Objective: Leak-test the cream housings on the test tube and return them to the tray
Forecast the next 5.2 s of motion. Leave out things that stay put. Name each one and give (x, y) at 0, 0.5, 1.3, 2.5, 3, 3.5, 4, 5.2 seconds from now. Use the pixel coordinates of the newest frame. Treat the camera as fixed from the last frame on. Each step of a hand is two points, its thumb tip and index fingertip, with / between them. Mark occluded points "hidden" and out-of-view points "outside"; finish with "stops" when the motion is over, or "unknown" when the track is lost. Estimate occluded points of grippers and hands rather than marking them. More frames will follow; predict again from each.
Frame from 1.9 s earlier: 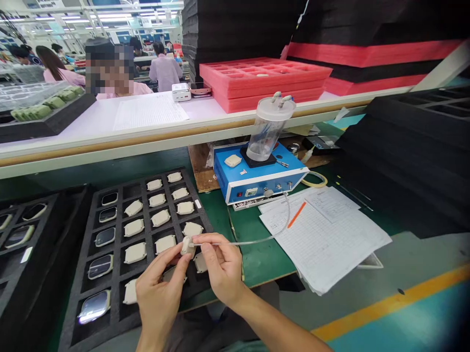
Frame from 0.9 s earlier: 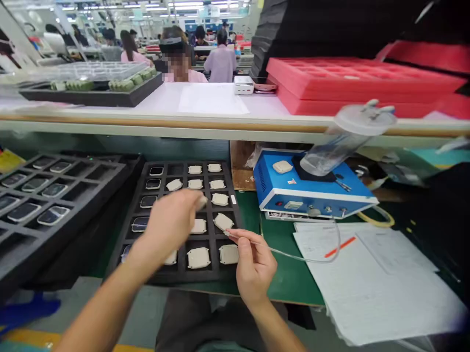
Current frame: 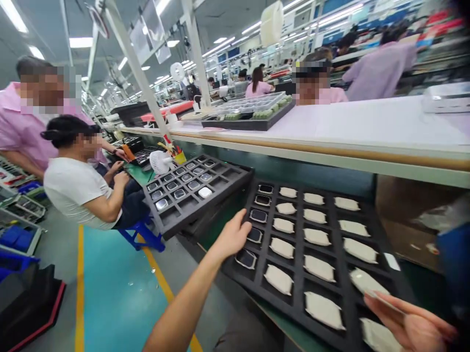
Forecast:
cream watch housing: (246, 258) (278, 264) (356, 280) (362, 291) (357, 293) (360, 294) (350, 276) (351, 278)
left hand: (249, 224)/(250, 213) (254, 279)/(257, 283) (365, 288)/(357, 270) (360, 298)/(365, 283) (361, 306)/(362, 286) (359, 306)/(365, 289) (359, 285)/(354, 270) (361, 288)/(357, 271)

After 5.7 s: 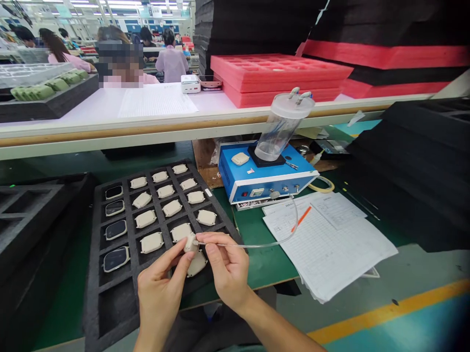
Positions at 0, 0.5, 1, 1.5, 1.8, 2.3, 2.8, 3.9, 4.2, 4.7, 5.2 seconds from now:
cream watch housing: (191, 243) (190, 243) (190, 243) (192, 243) (191, 244) (191, 243) (132, 308) (121, 307) stops
cream watch housing: (115, 258) (115, 258) (115, 258) (115, 258) (115, 258) (115, 258) (115, 258) (188, 249) (194, 246) stops
clear flexible test tube: (280, 242) (279, 242) (280, 241) (281, 242) (280, 242) (281, 242) (275, 260) (276, 251) (275, 251) stops
left hand: (191, 252)/(186, 240) (191, 251)/(186, 238) (191, 252)/(185, 239) (191, 252)/(186, 239) (192, 252)/(187, 239) (191, 251)/(185, 239) (129, 302)/(145, 288) (188, 253)/(188, 244) (194, 253)/(193, 244) stops
right hand: (210, 244)/(201, 241) (209, 244)/(201, 242) (209, 245)/(202, 243) (209, 245)/(201, 242) (209, 245)/(201, 242) (209, 243)/(201, 242) (220, 245)/(214, 245) (216, 246)/(210, 243) stops

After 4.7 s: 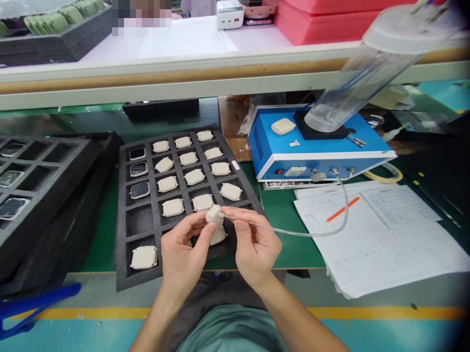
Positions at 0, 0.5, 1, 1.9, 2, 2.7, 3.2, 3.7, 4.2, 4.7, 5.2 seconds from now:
clear flexible test tube: (314, 235) (315, 234) (328, 228) (330, 228) (330, 228) (323, 234) (325, 229) (331, 230) stops

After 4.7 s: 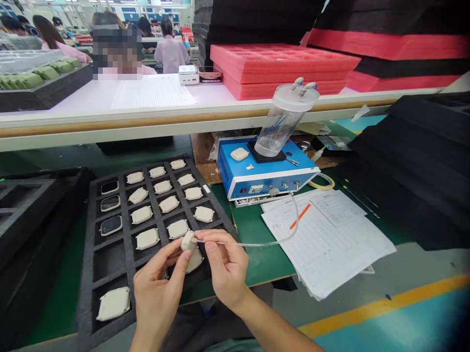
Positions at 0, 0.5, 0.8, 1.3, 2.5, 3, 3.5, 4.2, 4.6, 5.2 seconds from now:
cream watch housing: (188, 242) (188, 241) (189, 241) (189, 240) (188, 242) (117, 266) (114, 264) stops
cream watch housing: (110, 225) (110, 225) (110, 225) (110, 225) (110, 225) (110, 225) (111, 232) (188, 243) stops
clear flexible test tube: (279, 242) (279, 241) (279, 241) (279, 241) (280, 245) (281, 259) (280, 244) (270, 251) stops
left hand: (189, 250)/(186, 239) (189, 250)/(185, 239) (188, 250)/(185, 239) (189, 250)/(186, 239) (190, 250)/(188, 239) (107, 265)/(125, 256) (116, 231)/(120, 228) (193, 250)/(190, 235) stops
right hand: (209, 242)/(201, 240) (209, 242)/(201, 240) (209, 242)/(200, 240) (210, 242)/(200, 240) (211, 244)/(203, 242) (215, 252)/(209, 247) (213, 246)/(211, 243) (210, 248)/(201, 246) stops

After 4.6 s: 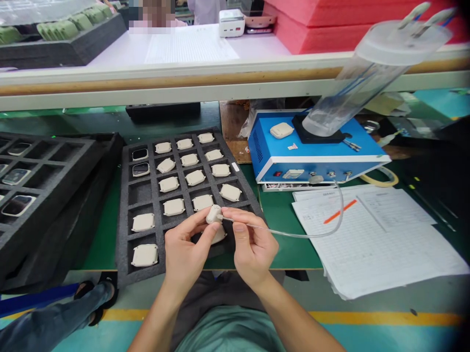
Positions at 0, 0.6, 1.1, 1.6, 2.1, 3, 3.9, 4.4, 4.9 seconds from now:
clear flexible test tube: (311, 236) (312, 235) (316, 233) (323, 229) (323, 228) (324, 229) (325, 229) (315, 238) (321, 232)

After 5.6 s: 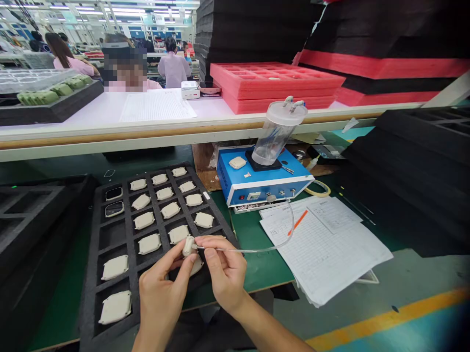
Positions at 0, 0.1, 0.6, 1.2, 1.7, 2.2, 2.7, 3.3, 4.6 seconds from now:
cream watch housing: (189, 246) (190, 246) (186, 248) (96, 232) (117, 234) stops
cream watch housing: (114, 208) (114, 208) (114, 208) (114, 208) (117, 211) (187, 249) stops
clear flexible test tube: (276, 248) (277, 248) (271, 249) (264, 263) (269, 262) (271, 257) (269, 259) (267, 258) (274, 252)
left hand: (192, 254)/(187, 240) (192, 254)/(187, 239) (192, 255)/(189, 241) (103, 227)/(117, 210) (112, 218)/(121, 209) (187, 251)/(175, 232) (186, 252)/(178, 248) stops

